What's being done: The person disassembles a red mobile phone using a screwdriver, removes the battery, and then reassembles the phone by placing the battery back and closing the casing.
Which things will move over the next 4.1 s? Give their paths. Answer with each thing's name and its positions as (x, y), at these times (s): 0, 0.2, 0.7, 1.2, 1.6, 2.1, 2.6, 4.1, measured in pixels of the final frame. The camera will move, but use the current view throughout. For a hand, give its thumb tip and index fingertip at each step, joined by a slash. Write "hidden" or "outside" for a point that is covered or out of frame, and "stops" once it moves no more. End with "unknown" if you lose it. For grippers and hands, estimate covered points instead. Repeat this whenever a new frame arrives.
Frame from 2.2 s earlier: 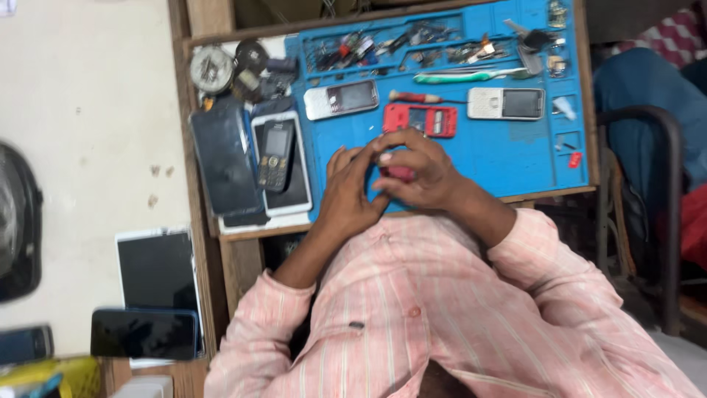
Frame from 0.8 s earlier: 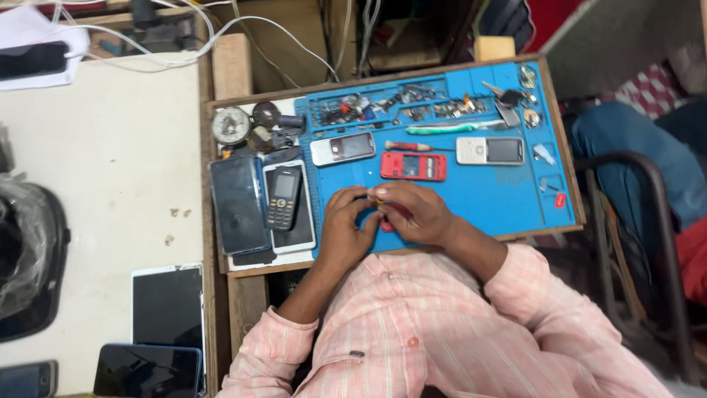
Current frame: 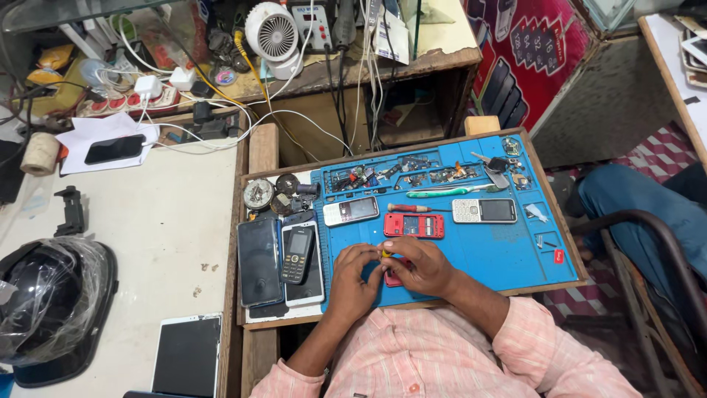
red keypad phone with black front: (399, 274) (399, 274) (403, 270) (403, 270) (403, 270) (404, 264) (413, 260) (420, 253)
yellow and black screwdriver: (386, 252) (386, 253) (394, 250) (402, 240) (437, 218) (424, 265) (403, 294) (385, 279)
left hand: (383, 267)/(378, 258) (383, 268)/(378, 257) (388, 267)/(381, 261) (387, 263)/(378, 250) (401, 290)/(380, 256) (399, 284)/(386, 253) (399, 286)/(391, 252) (402, 285)/(396, 249)
right hand: (385, 263)/(389, 245) (384, 264)/(390, 246) (392, 259)/(402, 242) (399, 245)/(412, 227) (418, 223)/(450, 199) (404, 270)/(422, 250) (394, 295)/(384, 281) (392, 286)/(389, 272)

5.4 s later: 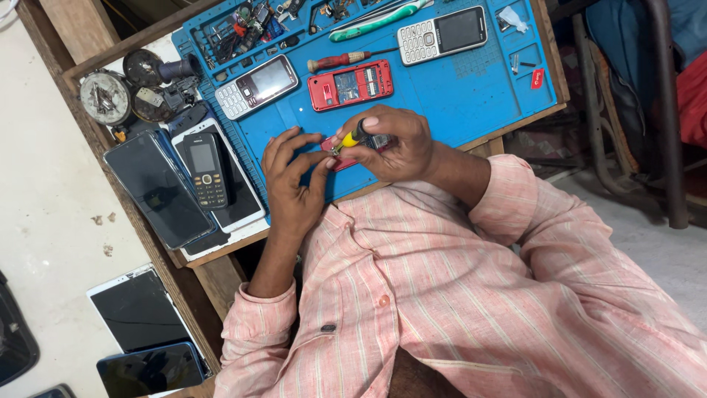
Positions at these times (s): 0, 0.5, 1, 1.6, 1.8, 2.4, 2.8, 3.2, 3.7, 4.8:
red keypad phone with black front: (356, 148) (354, 134) (323, 145) (309, 135) (301, 138) (314, 136) (316, 135) (314, 139) (304, 130) (314, 125)
yellow and black screwdriver: (351, 138) (409, 59) (413, 53) (419, 44) stops
left hand: (337, 163)/(331, 152) (346, 165)/(325, 139) (309, 149)/(288, 131) (323, 147)/(262, 103) (324, 162)/(251, 104) (331, 158)/(270, 102) (331, 156)/(272, 104) (331, 158)/(270, 109) (332, 147)/(264, 109) (338, 140)/(294, 111)
right hand: (343, 154)/(364, 120) (412, 73)/(395, 38) unknown

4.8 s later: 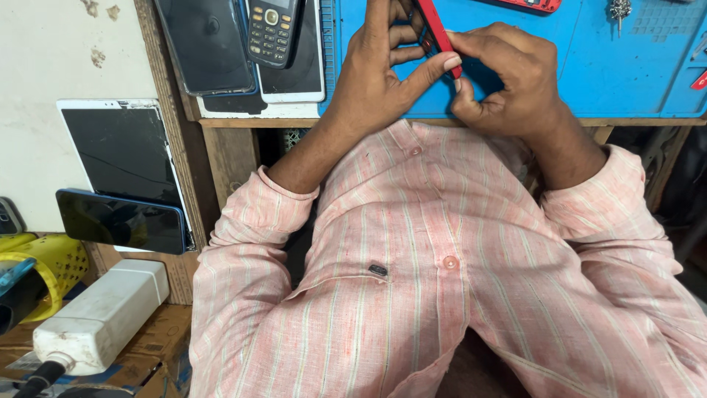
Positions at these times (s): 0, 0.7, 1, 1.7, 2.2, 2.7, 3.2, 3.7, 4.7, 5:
red keypad phone with black front: (434, 27) (435, 20) (430, 20) (434, 26) (432, 27) (441, 29) (442, 31) (482, 43) (485, 37) (494, 37)
left hand: (454, 61)/outside (456, 61)/outside (445, 59)/outside (449, 75)/outside (450, 75)/outside (445, 84)/outside (445, 81)/outside (458, 85)/outside (474, 77)/outside (469, 77)/outside
right hand: (465, 77)/(456, 38) (461, 75)/(458, 48) (470, 62)/(462, 31) (456, 77)/(449, 15) (439, 63)/outside (435, 68)/outside (436, 61)/outside (534, 27)/outside (545, 10)/outside (549, 12)/outside

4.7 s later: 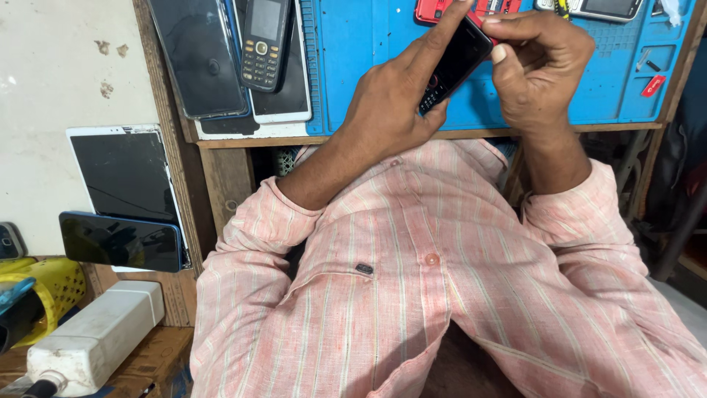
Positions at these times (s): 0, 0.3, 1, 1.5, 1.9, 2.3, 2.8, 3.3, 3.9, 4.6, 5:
red keypad phone with black front: (451, 66) (458, 66) (423, 62) (386, 72) (307, 65) (353, 115) (414, 101) (410, 100) (429, 90) stops
yellow and black screwdriver: (561, 6) (561, 6) (559, 17) (569, 51) (544, 45) (485, 78) (575, 21) (516, 47) (533, 38) (519, 49) (518, 51)
left hand: (445, 101)/(451, 6) (441, 100)/(457, 7) (424, 115)/(399, 9) (391, 69)/(391, 19) (328, 59)/(307, 26) (358, 146)/(376, 64) (413, 124)/(435, 59) (407, 122)/(427, 67) (433, 121)/(443, 62) (442, 85)/(436, 73) (441, 88)/(437, 72)
right hand: (498, 43)/(497, 29) (501, 45)/(502, 31) (556, 24)/(574, 20) (586, 34)/(586, 56) (531, 55)/(535, 50) (467, 82)/(483, 65) (566, 29)/(575, 12) (492, 51)/(511, 33) (510, 43)/(547, 13) (494, 62)/(538, 26) (498, 65)/(542, 24)

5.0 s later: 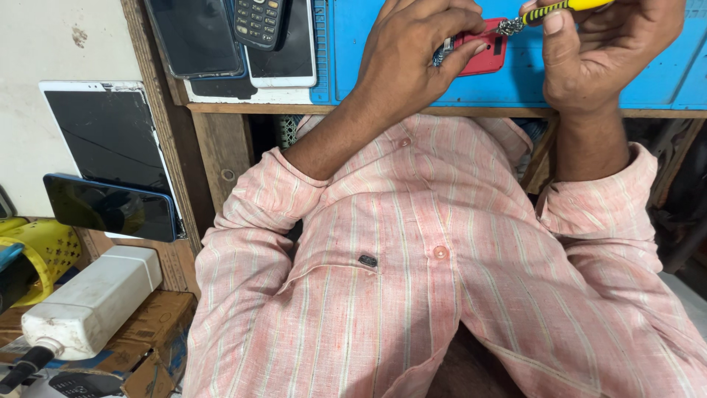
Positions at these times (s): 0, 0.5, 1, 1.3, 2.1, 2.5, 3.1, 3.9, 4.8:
red keypad phone with black front: (465, 50) (468, 48) (463, 53) (469, 47) (472, 48) (469, 44) (477, 42) (479, 49) (483, 53)
yellow and black screwdriver: (582, 3) (580, 8) (539, 15) (537, 13) (564, 13) (560, 8) (559, 12) (551, 24) (544, 32)
left hand: (482, 47)/(479, 26) (480, 65)/(480, 23) (478, 69)/(479, 27) (476, 76)/(491, 49) (471, 88)/(494, 36) (469, 82)/(491, 40) (475, 79)/(497, 44) (476, 89)/(495, 51) (476, 91)/(496, 42)
right hand: (553, 20)/outside (557, 21)/outside (559, 8)/(574, 20) outside/(565, 19) outside (591, 5)/outside (588, 10)/outside (570, 27)/outside (583, 35)/(646, 10)

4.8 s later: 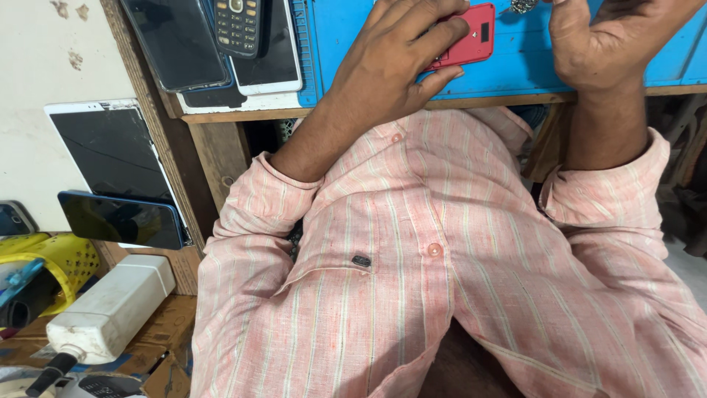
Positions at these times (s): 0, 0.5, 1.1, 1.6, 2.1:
yellow and black screwdriver: (525, 4) (517, 2) outside outside outside
left hand: (452, 78)/(463, 26) (450, 79)/(462, 18) (450, 76)/(460, 5) (440, 75)/outside (448, 80)/outside

